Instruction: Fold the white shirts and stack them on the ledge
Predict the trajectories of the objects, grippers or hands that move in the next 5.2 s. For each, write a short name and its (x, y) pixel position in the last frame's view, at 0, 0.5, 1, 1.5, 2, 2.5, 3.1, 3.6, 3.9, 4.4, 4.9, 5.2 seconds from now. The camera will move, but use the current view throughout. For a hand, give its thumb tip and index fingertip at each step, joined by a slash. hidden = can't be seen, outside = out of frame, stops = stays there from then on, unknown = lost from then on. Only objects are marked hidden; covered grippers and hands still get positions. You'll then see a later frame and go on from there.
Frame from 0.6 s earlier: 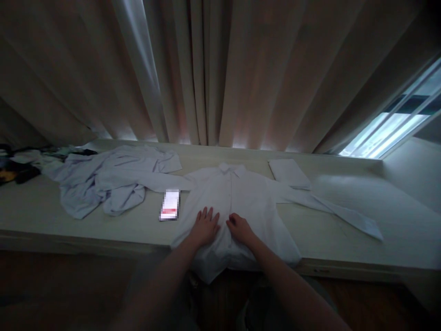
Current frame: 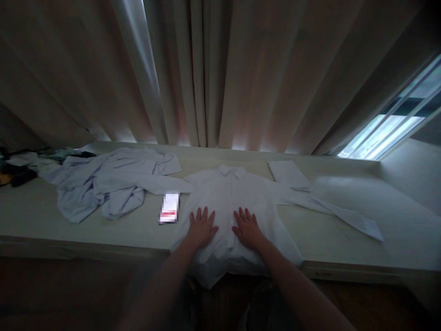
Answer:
left hand: (216, 228)/(214, 212) (218, 219)/(215, 205) (221, 233)/(221, 220) (217, 234)/(216, 220) (217, 235)/(215, 220) unknown

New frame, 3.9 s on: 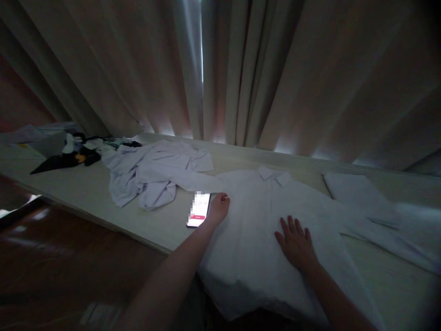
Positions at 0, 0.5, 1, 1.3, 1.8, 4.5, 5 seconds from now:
left hand: (228, 200)/(228, 198) (265, 230)/(261, 213) stops
right hand: (278, 234)/(283, 220) (280, 232)/(286, 218) (386, 235)/(379, 231) (412, 252)/(414, 252) (404, 237)/(414, 232) unknown

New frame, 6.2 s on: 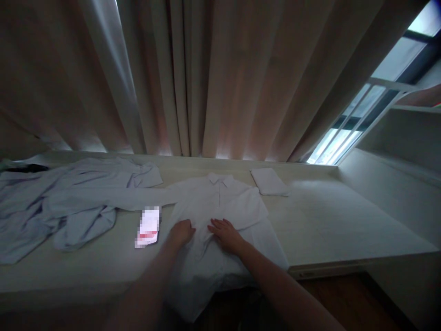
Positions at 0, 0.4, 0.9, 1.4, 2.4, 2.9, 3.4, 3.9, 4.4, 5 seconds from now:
white long-sleeved collared shirt: (219, 228) (220, 233) (218, 231) (219, 226) (223, 216) (223, 216) (224, 216) (223, 217) stops
left hand: (195, 229)/(191, 227) (179, 230)/(178, 234) (183, 237)/(181, 233) (231, 214)/(229, 202) (241, 182)/(240, 184) (244, 181)/(241, 181) (246, 182)/(245, 178) (229, 197)/(228, 192) (231, 203)/(231, 196) (226, 217)/(226, 206)
right hand: (215, 237)/(208, 228) (212, 245)/(206, 233) (231, 231)/(231, 219) (248, 213)/(251, 204) (251, 212)/(256, 204) (259, 212)/(258, 205) (261, 209)/(259, 203) (252, 192)/(253, 193) (247, 184)/(249, 185) (239, 192)/(244, 184)

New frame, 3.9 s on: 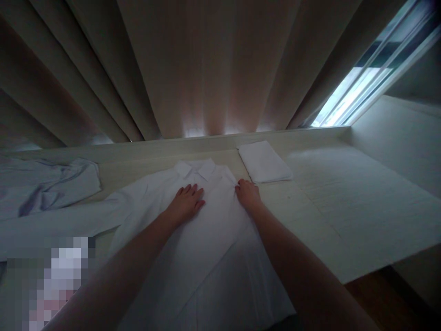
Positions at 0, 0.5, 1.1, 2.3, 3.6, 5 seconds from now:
white long-sleeved collared shirt: (196, 234) (192, 234) (190, 241) (190, 261) (179, 262) (191, 257)
left hand: (203, 202)/(203, 191) (207, 212)/(207, 199) (196, 243)/(198, 220) unknown
right hand: (239, 186)/(240, 186) (232, 174)/(235, 174) (219, 189)/(226, 175) (204, 256)/(207, 228) (186, 264)/(189, 236) (245, 224)/(221, 219)

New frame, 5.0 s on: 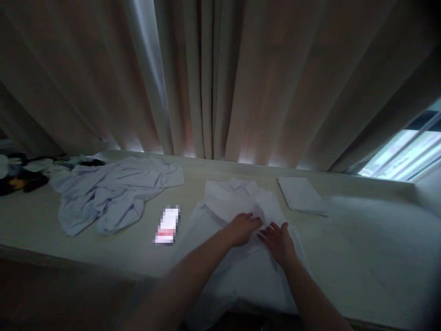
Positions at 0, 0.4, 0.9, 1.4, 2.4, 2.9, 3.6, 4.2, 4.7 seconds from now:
white long-sleeved collared shirt: (241, 234) (241, 239) (241, 246) (240, 248) (238, 245) (234, 235) (234, 226) stops
right hand: (284, 222)/(264, 218) (297, 232)/(281, 225) (294, 244)/(293, 243) (292, 253)/(293, 249) (263, 242)/(261, 233) (234, 206)/(234, 199) (211, 183)/(211, 180) (211, 182)/(211, 179) (209, 183)/(209, 177)

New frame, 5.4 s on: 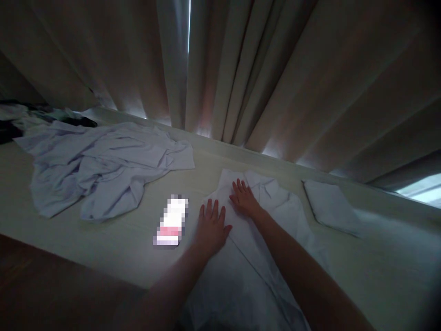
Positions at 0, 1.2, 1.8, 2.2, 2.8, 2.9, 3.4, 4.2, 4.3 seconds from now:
white long-sleeved collared shirt: (255, 244) (265, 267) (264, 276) (262, 280) (276, 310) (274, 294) (272, 274) (268, 265) (273, 268)
left hand: (231, 228)/(226, 209) (238, 291)/(235, 261) (186, 282)/(179, 267) unknown
right hand: (232, 198)/(234, 184) (286, 310)/(287, 278) outside outside outside/(361, 310) (364, 330)/(350, 303) (355, 312)/(345, 302) (329, 304)/(319, 298) (339, 288)/(336, 289)

